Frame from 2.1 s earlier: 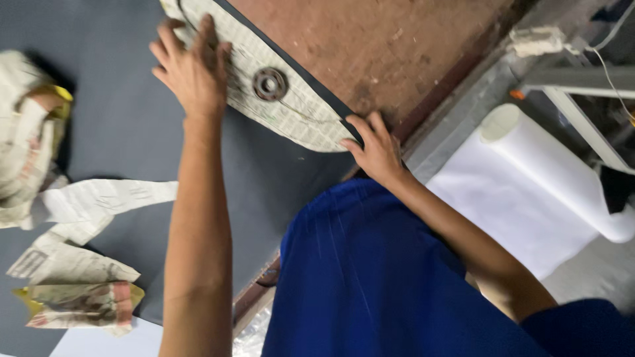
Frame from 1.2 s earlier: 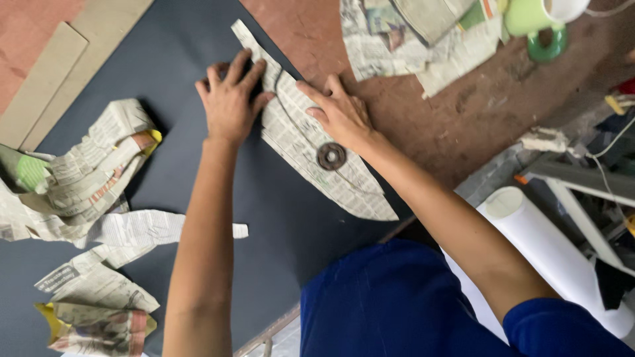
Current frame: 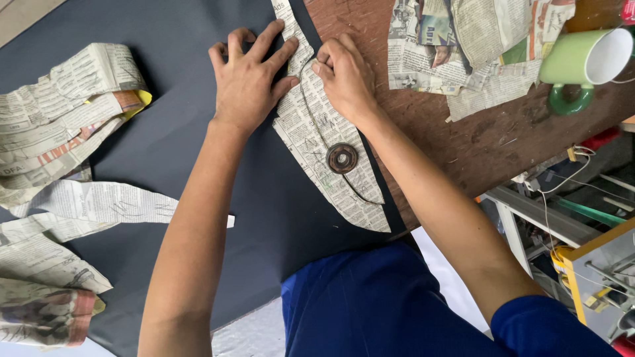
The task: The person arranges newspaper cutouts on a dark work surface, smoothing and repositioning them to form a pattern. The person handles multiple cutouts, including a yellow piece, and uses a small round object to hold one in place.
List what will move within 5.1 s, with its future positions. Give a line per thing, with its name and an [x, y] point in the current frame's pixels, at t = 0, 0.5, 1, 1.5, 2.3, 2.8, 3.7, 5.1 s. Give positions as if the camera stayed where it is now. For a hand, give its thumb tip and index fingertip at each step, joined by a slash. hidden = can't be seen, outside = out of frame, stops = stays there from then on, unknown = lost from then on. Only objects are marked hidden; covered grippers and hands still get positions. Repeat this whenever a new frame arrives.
narrow pale newspaper cutout with handwriting: [119, 203] [119, 203] [119, 203] [119, 203] [119, 203] [119, 203] [119, 203] [282, 248]
right hand: [314, 65]/[322, 65] [316, 58]/[317, 37] [333, 65]/[335, 47] [396, 201]/[401, 193] [396, 210]/[400, 192] [399, 208]/[399, 192] [408, 203]/[409, 190] [280, 280]/[270, 253]

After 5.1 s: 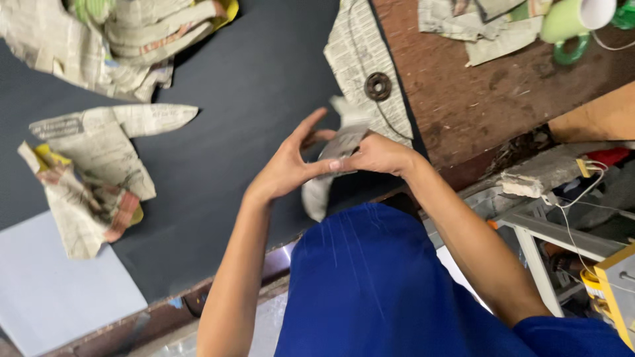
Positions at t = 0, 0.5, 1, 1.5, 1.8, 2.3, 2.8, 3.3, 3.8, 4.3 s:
narrow pale newspaper cutout with handwriting: [339, 149] [307, 103] [303, 105] [309, 99] [313, 92] [299, 92] stops
bunch of long newspaper cutouts: [124, 35] [124, 35] [124, 35] [124, 35] [124, 35] [124, 35] [124, 35] [128, 34] [128, 32] outside
folded newspaper cutout with orange and yellow patches: [91, 193] [91, 193] [91, 193] [91, 193] [91, 193] [91, 193] [91, 193] [43, 198] outside outside
knife-shaped newspaper strip: [119, 120] [119, 120] [119, 120] [119, 120] [119, 120] [119, 120] [119, 120] [119, 120] [119, 120] [43, 95]
left hand: [336, 154]/[320, 109] [284, 49]/[269, 30] [272, 24]/outside [305, 59]/[288, 27] [307, 54]/[290, 16] [285, 153]/[275, 136] [219, 204]/[198, 191] [103, 170]/[22, 157] outside [49, 84]/outside
right hand: [338, 165]/[330, 149] [349, 168]/[352, 168] [351, 175]/[355, 159] [355, 178]/[359, 158] [359, 175]/[364, 156] [381, 189]/[382, 180] [293, 178]/[286, 167] [172, 56]/outside outside outside

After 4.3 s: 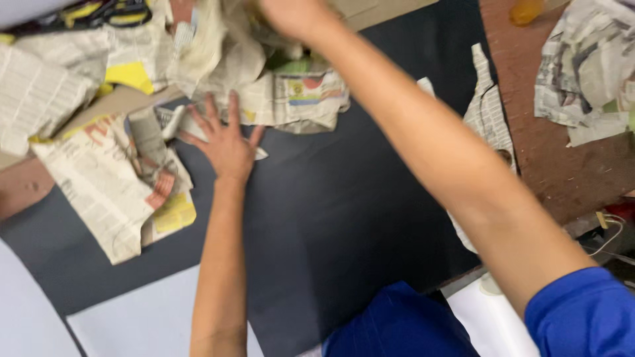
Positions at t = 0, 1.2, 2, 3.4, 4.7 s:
yellow-backed newspaper strip with red lettering: hidden hidden hidden [210, 30] [237, 187]
bunch of long newspaper cutouts: [243, 50] [290, 146] stops
left hand: [264, 129]/[233, 95] [281, 157]/[254, 136] [148, 97]/[142, 103] [201, 186]/[191, 190] [281, 235]/[255, 218]
right hand: [252, 30]/outside [380, 206]/[377, 195] [380, 208]/[378, 196] [381, 197]/[384, 191] [361, 224]/[351, 210]

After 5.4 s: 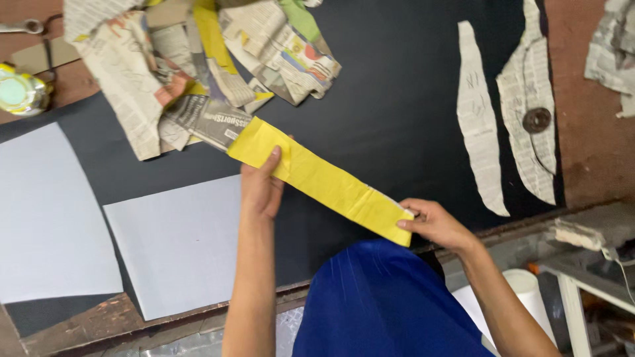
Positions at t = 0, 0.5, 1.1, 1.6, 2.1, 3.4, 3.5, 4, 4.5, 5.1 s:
yellow-backed newspaper strip with red lettering: [303, 174] [371, 160] [349, 175] [346, 178] [350, 178] [398, 117] [398, 116] [391, 118] [387, 121] [163, 66]
left hand: [278, 150]/[276, 137] [295, 141]/[291, 122] [257, 131]/[261, 113] [349, 182]/[320, 150] [351, 182]/[314, 148] [417, 113]/[406, 61] [417, 106]/[404, 55] [413, 82]/[397, 31] [412, 82]/[396, 33] [424, 107]/[416, 50]
right hand: [398, 223]/[391, 216] [467, 203]/[467, 196] [444, 243]/[442, 232] [428, 217]/[438, 202] [432, 217]/[436, 213] [437, 217]/[443, 198] [436, 219]/[443, 199] [437, 226]/[444, 210] [436, 227]/[444, 210] [446, 224]/[455, 207]

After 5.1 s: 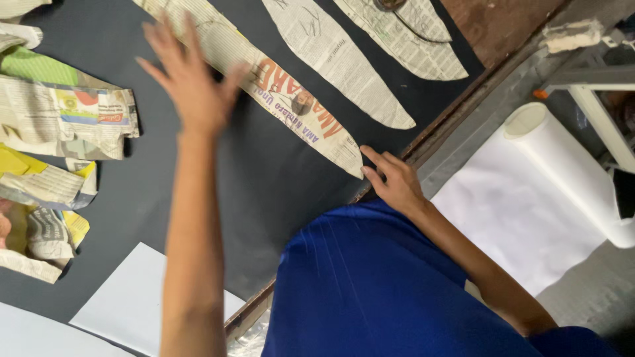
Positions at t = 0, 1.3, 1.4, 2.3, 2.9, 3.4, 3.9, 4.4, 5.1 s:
long curved newspaper cutout with colourful adverts: [81, 114] [81, 114] [81, 114] [220, 182] [187, 184] [184, 161] [236, 135] [235, 130] [222, 120]
left hand: [253, 65]/[183, 9] [41, 173]/outside [51, 144]/outside [252, 221]/[224, 205] [144, 280]/[82, 209] outside [108, 46]/[58, 12] [182, 56]/[124, 7] [124, 46]/[90, 24]
right hand: [364, 170]/[363, 146] [284, 154]/[273, 147] [284, 155]/[272, 148] [252, 168]/[248, 160] [294, 221]/[279, 190] [350, 219]/[342, 205] [349, 191]/[350, 185] [372, 198]/[375, 192] [389, 210]/[387, 205]

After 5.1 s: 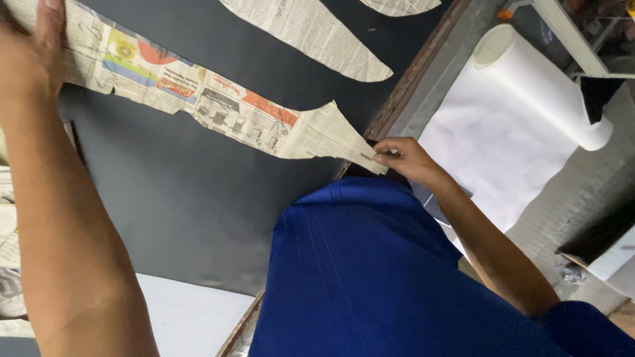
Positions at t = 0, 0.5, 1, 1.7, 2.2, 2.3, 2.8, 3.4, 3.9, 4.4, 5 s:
long curved newspaper cutout with colourful adverts: [184, 87] [174, 85] [193, 88] [245, 114] [71, 223] outside outside stops
wide newspaper cutout with grey photo and green patch: outside outside outside outside outside outside outside [164, 200] [206, 216] [219, 150] [247, 143]
small white chalk stick: hidden hidden hidden hidden hidden hidden hidden [98, 47] [166, 73] [166, 73] hidden
left hand: [54, 15]/outside [37, 7]/[12, 23] [139, 40]/outside [231, 169]/[208, 144] outside outside [74, 163]/[2, 139] [120, 230]/[88, 216] [143, 235]/[128, 224] [107, 114]/[55, 69] [121, 111]/[75, 100]
right hand: [374, 157]/[371, 154] [385, 162]/[382, 158] [397, 171]/[394, 171] [226, 149]/[220, 147] [202, 170]/[197, 164] [211, 169]/[204, 161] [208, 156]/[190, 138] [135, 88]/[77, 61] [213, 185]/[219, 181] [300, 154]/[300, 154] [322, 149]/[319, 145]

